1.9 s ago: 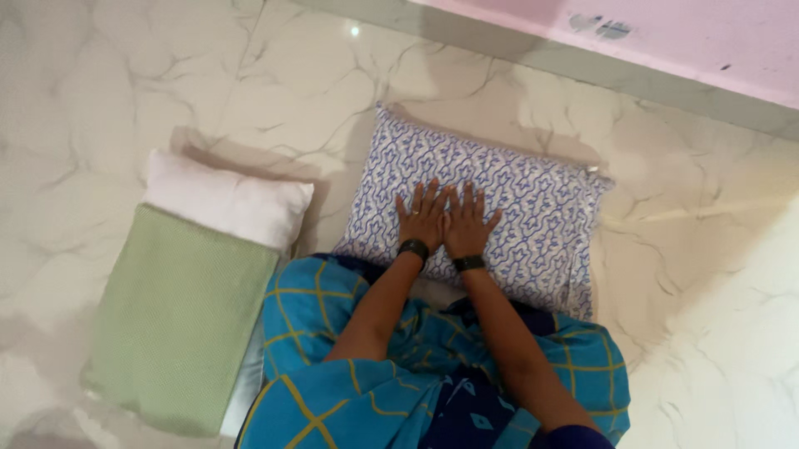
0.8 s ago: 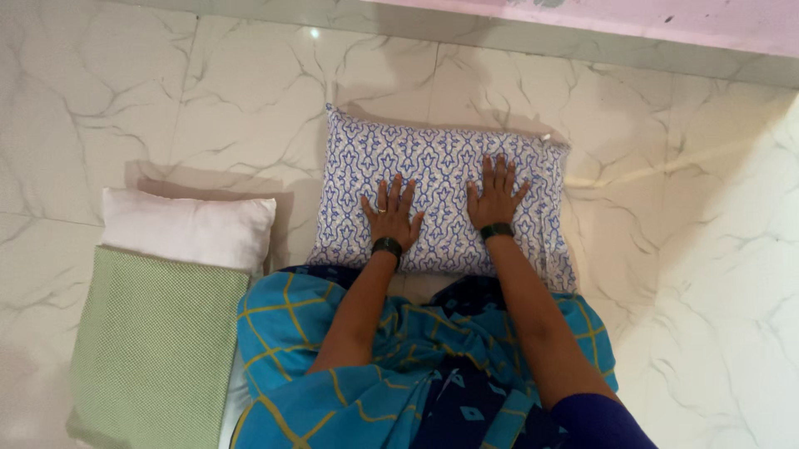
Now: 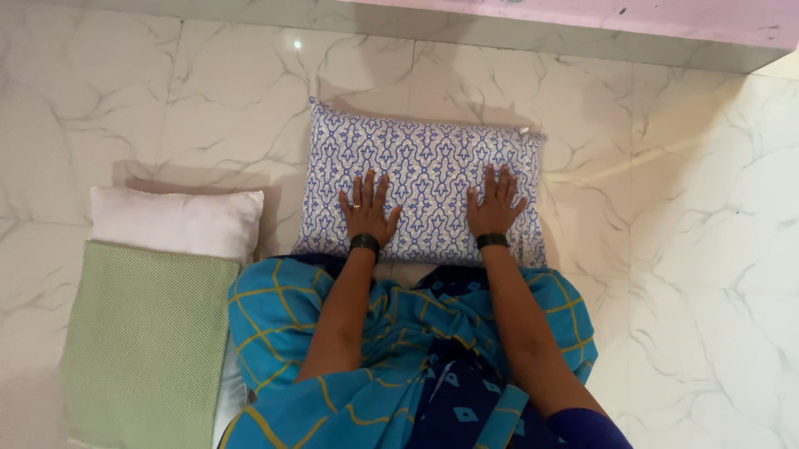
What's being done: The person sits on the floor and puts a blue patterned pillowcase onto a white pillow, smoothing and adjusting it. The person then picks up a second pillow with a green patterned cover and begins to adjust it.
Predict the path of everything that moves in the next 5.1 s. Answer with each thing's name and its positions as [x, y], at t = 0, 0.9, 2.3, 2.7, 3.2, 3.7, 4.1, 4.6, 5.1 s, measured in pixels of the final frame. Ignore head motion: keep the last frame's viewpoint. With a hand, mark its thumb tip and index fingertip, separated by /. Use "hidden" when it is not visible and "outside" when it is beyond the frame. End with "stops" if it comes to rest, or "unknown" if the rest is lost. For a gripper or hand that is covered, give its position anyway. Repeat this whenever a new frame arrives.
left hand: [397, 207]/[384, 177] [396, 213]/[383, 185] [395, 209]/[382, 182] [395, 208]/[382, 180] [394, 207]/[382, 179] [392, 206]/[378, 177] [391, 197]/[374, 173] [440, 171]/[427, 138] [437, 182]/[424, 150]
right hand: [471, 190]/[491, 167] [538, 142]/[533, 136] [539, 159]/[534, 133] [531, 164]/[532, 143] [539, 162]/[533, 135] [539, 212]/[552, 196] [517, 219]/[523, 212] [459, 182]/[486, 159] [456, 191]/[483, 168]

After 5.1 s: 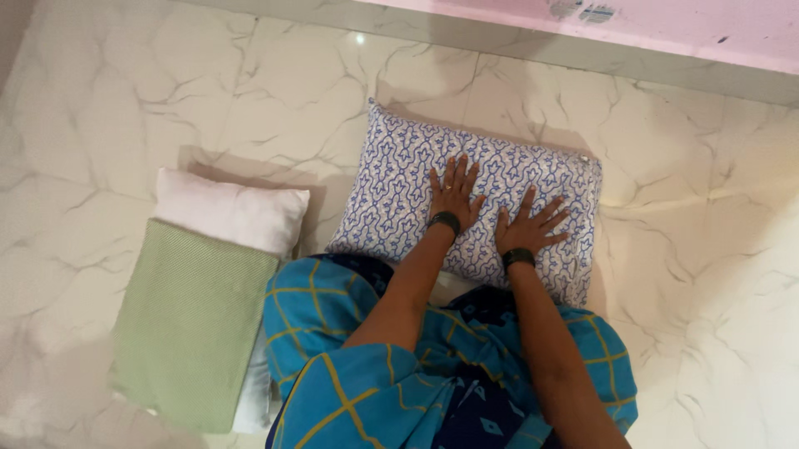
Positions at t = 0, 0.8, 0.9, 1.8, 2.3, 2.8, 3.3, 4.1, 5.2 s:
pillow in blue patterned pillowcase: [472, 206] [472, 206] [472, 206] [472, 206] [472, 206] [472, 206] [472, 206] [477, 202] [474, 189]
left hand: [483, 198]/[474, 164] [482, 203]/[475, 173] [481, 203]/[476, 174] [445, 182]/[429, 150] [445, 181]/[429, 147] [458, 182]/[449, 150] [462, 180]/[452, 150] [390, 188]/[383, 178] [436, 184]/[420, 154]
right hand: [502, 209]/[534, 189] [479, 203]/[485, 173] [479, 203]/[486, 173] [476, 214]/[489, 186] [476, 212]/[489, 184] [463, 191]/[472, 167] [461, 188]/[471, 165] [567, 224]/[576, 204] [518, 200]/[546, 179]

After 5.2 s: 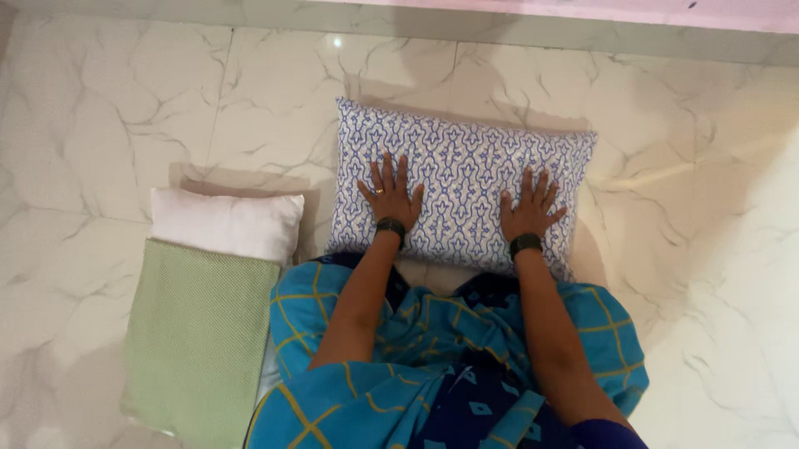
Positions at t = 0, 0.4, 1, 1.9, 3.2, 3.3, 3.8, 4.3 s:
left hand: [420, 187]/[401, 159] [424, 192]/[406, 164] [429, 207]/[408, 178] [420, 179]/[403, 151] [389, 171]/[369, 147] stops
right hand: [504, 194]/[529, 169] [504, 199]/[529, 174] [433, 186]/[442, 156] [433, 200]/[439, 170] [473, 174]/[485, 149] [503, 170]/[521, 146] [520, 170]/[543, 148] [520, 172]/[540, 149]

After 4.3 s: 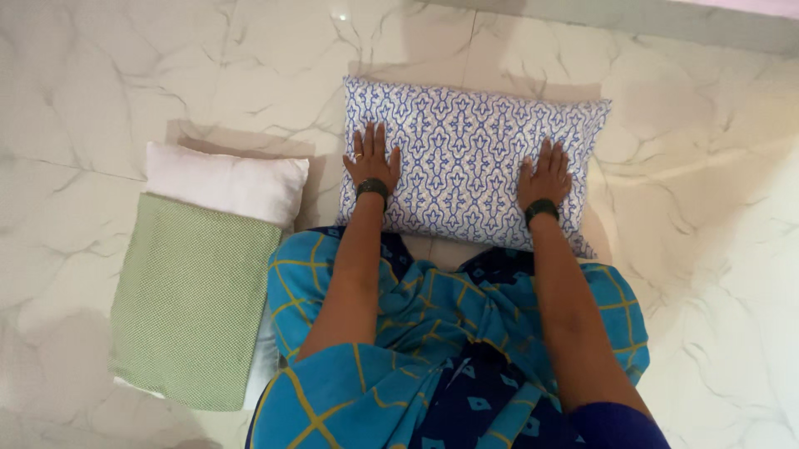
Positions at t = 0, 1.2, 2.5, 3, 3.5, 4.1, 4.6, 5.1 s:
left hand: [397, 150]/[379, 124] [401, 152]/[371, 129] [444, 193]/[437, 160] [451, 185]/[441, 149] [439, 155]/[422, 122] [437, 150]/[421, 122] [455, 183]/[436, 148] [454, 187]/[439, 154]
right hand: [526, 159]/[549, 137] [541, 163]/[571, 142] [444, 159]/[453, 133] [459, 156]/[469, 126] [513, 162]/[536, 139] [513, 156]/[534, 133] [470, 186]/[489, 157] [468, 189]/[487, 160]

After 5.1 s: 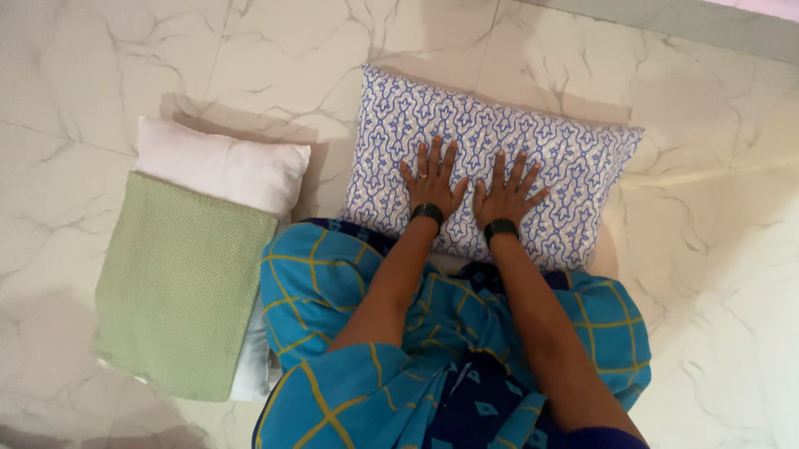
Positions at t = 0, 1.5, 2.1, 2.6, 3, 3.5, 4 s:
left hand: [465, 180]/[452, 144] [406, 167]/[398, 143] [411, 126]/[395, 133] [397, 132]/[395, 95] [396, 131]/[396, 102] [478, 146]/[474, 110] [476, 144]/[472, 110]
right hand: [479, 182]/[502, 154] [540, 183]/[561, 171] [556, 143]/[560, 156] [569, 143]/[584, 127] [572, 145]/[591, 130] [488, 148]/[506, 119] [488, 145]/[504, 118]

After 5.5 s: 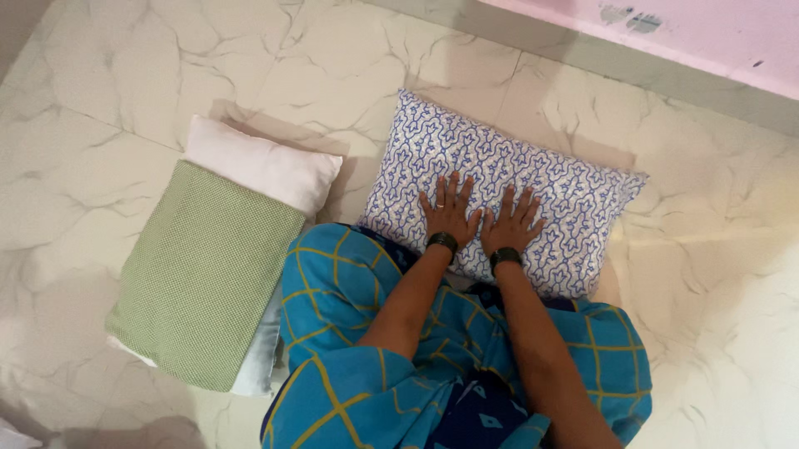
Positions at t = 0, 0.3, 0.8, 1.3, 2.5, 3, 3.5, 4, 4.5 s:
pillow in blue patterned pillowcase: [496, 203] [496, 203] [498, 199] [523, 148] [514, 179] stops
left hand: [480, 211]/[468, 179] [455, 196]/[424, 159] [424, 177]/[384, 190] [390, 151]/[376, 142] [468, 183]/[456, 147] [471, 188]/[455, 150] [474, 193]/[459, 155] stops
right hand: [487, 212]/[510, 187] [518, 232]/[540, 202] [565, 227]/[598, 243] [615, 219]/[630, 208] [522, 206]/[548, 184] [523, 205]/[548, 188] [482, 165]/[500, 138] [481, 166]/[499, 140] [548, 175]/[575, 154]

